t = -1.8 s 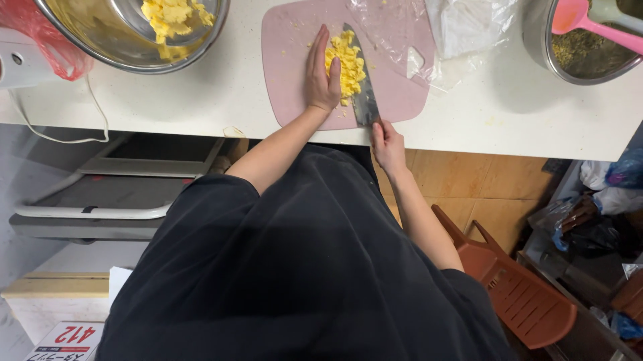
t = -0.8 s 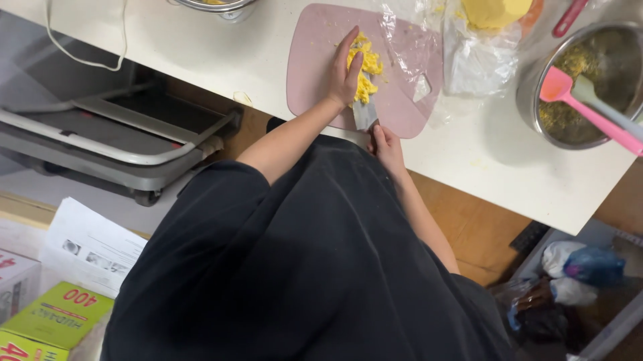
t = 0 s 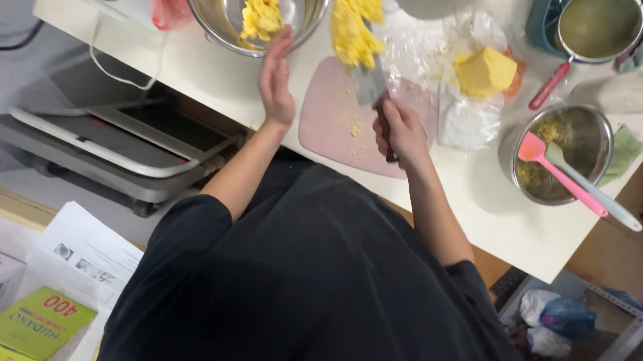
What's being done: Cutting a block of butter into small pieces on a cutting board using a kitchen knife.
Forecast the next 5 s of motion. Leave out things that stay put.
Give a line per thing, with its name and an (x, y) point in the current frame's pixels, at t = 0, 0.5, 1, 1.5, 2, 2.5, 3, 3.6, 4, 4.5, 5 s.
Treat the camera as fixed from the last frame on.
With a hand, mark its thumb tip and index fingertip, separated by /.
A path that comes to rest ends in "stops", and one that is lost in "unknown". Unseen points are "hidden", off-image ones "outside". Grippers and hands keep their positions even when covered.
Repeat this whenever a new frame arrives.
kitchen knife with wooden handle: (371, 82) outside outside outside outside outside outside (273, 3) outside outside (331, 79)
pile of chopped butter: (356, 30) outside outside outside outside outside stops
left hand: (285, 62)/(293, 38) outside outside outside outside outside outside outside outside (265, 30)/(262, 8) (295, 80)/(288, 61)
right hand: (387, 100)/(375, 109) (289, 7)/(296, 6) (283, 5)/(290, 7) outside (280, 10)/(287, 19) outside/(296, 2) (293, 30)/(296, 44) (307, 35)/(302, 42) (301, 21)/(296, 33) (330, 11)/(324, 15) (345, 103)/(344, 109)

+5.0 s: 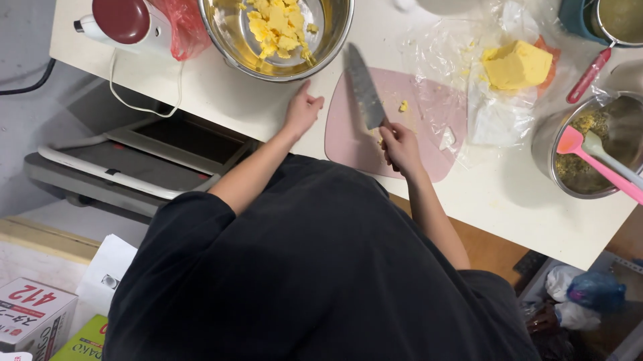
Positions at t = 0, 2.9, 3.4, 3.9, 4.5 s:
kitchen knife with wooden handle: (368, 102) (343, 74) (348, 72) (353, 54) (335, 67)
left hand: (324, 101)/(314, 81) (342, 103)/(345, 58) (309, 49)/(299, 12) unknown
right hand: (385, 126)/(383, 131) (364, 96)/(358, 103) (377, 99)/(370, 104) (372, 104)/(373, 79) (360, 106)/(354, 86)

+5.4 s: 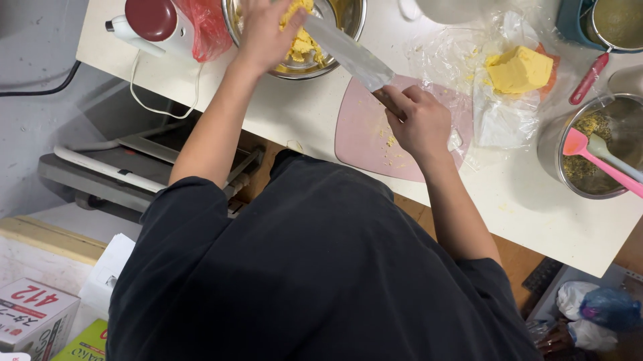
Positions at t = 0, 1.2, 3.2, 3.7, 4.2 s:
kitchen knife with wooden handle: (362, 63) (353, 64) (335, 50) stops
left hand: (309, 16)/(308, 1) outside/(268, 1) (300, 29)/(300, 8) unknown
right hand: (389, 109)/(386, 88) (385, 111)/(382, 88) (364, 94)/(362, 73) (364, 100)/(365, 78) (362, 94)/(361, 75)

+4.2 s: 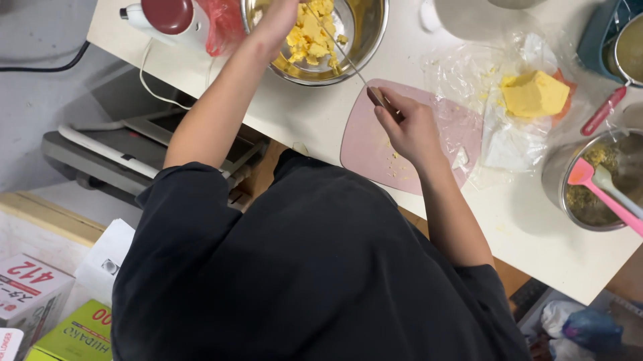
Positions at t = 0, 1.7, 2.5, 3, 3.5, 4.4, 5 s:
kitchen knife with wooden handle: (352, 65) (369, 63) (464, 137) (534, 177) (512, 170) (461, 169) (456, 155)
right hand: (378, 108)/(379, 89) (391, 110)/(397, 90) (458, 175)/(457, 164) (505, 201)/(497, 208) (505, 201)/(495, 210) (475, 192)/(465, 203) (468, 181)/(471, 185)

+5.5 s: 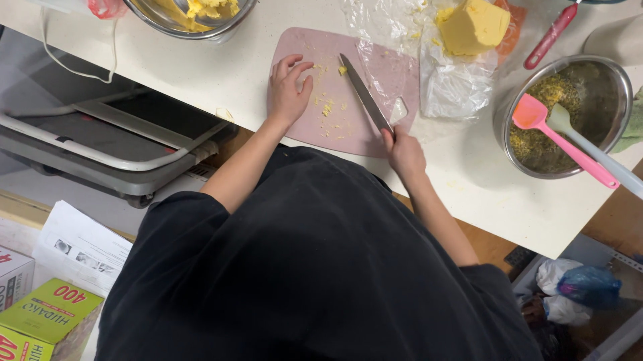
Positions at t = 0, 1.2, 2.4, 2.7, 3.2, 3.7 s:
kitchen knife with wooden handle: (371, 105) (378, 115) (281, 115) (255, 110) (207, 24) outside
small butter scraps: (343, 70) (353, 82) (299, 82) (273, 77) outside outside
left hand: (311, 81)/(312, 68) (293, 87)/(291, 73) (246, 100)/(246, 77) (220, 90)/(232, 78) (167, 60)/(175, 17) outside
right hand: (386, 131)/(394, 136) (396, 140)/(397, 149) (280, 142)/(281, 150) (267, 134)/(259, 149) (235, 63)/(227, 97) (185, 15)/(186, 51)

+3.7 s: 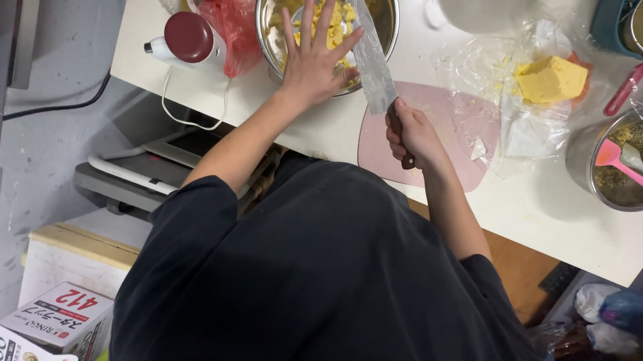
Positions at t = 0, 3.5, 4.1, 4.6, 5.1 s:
kitchen knife with wooden handle: (376, 78) (597, 111) (586, 113) (553, 131) (568, 125)
right hand: (401, 98)/(392, 124) (591, 126)/(577, 138) (579, 128)/(569, 140) (552, 147)/(545, 156) (565, 145)/(554, 158)

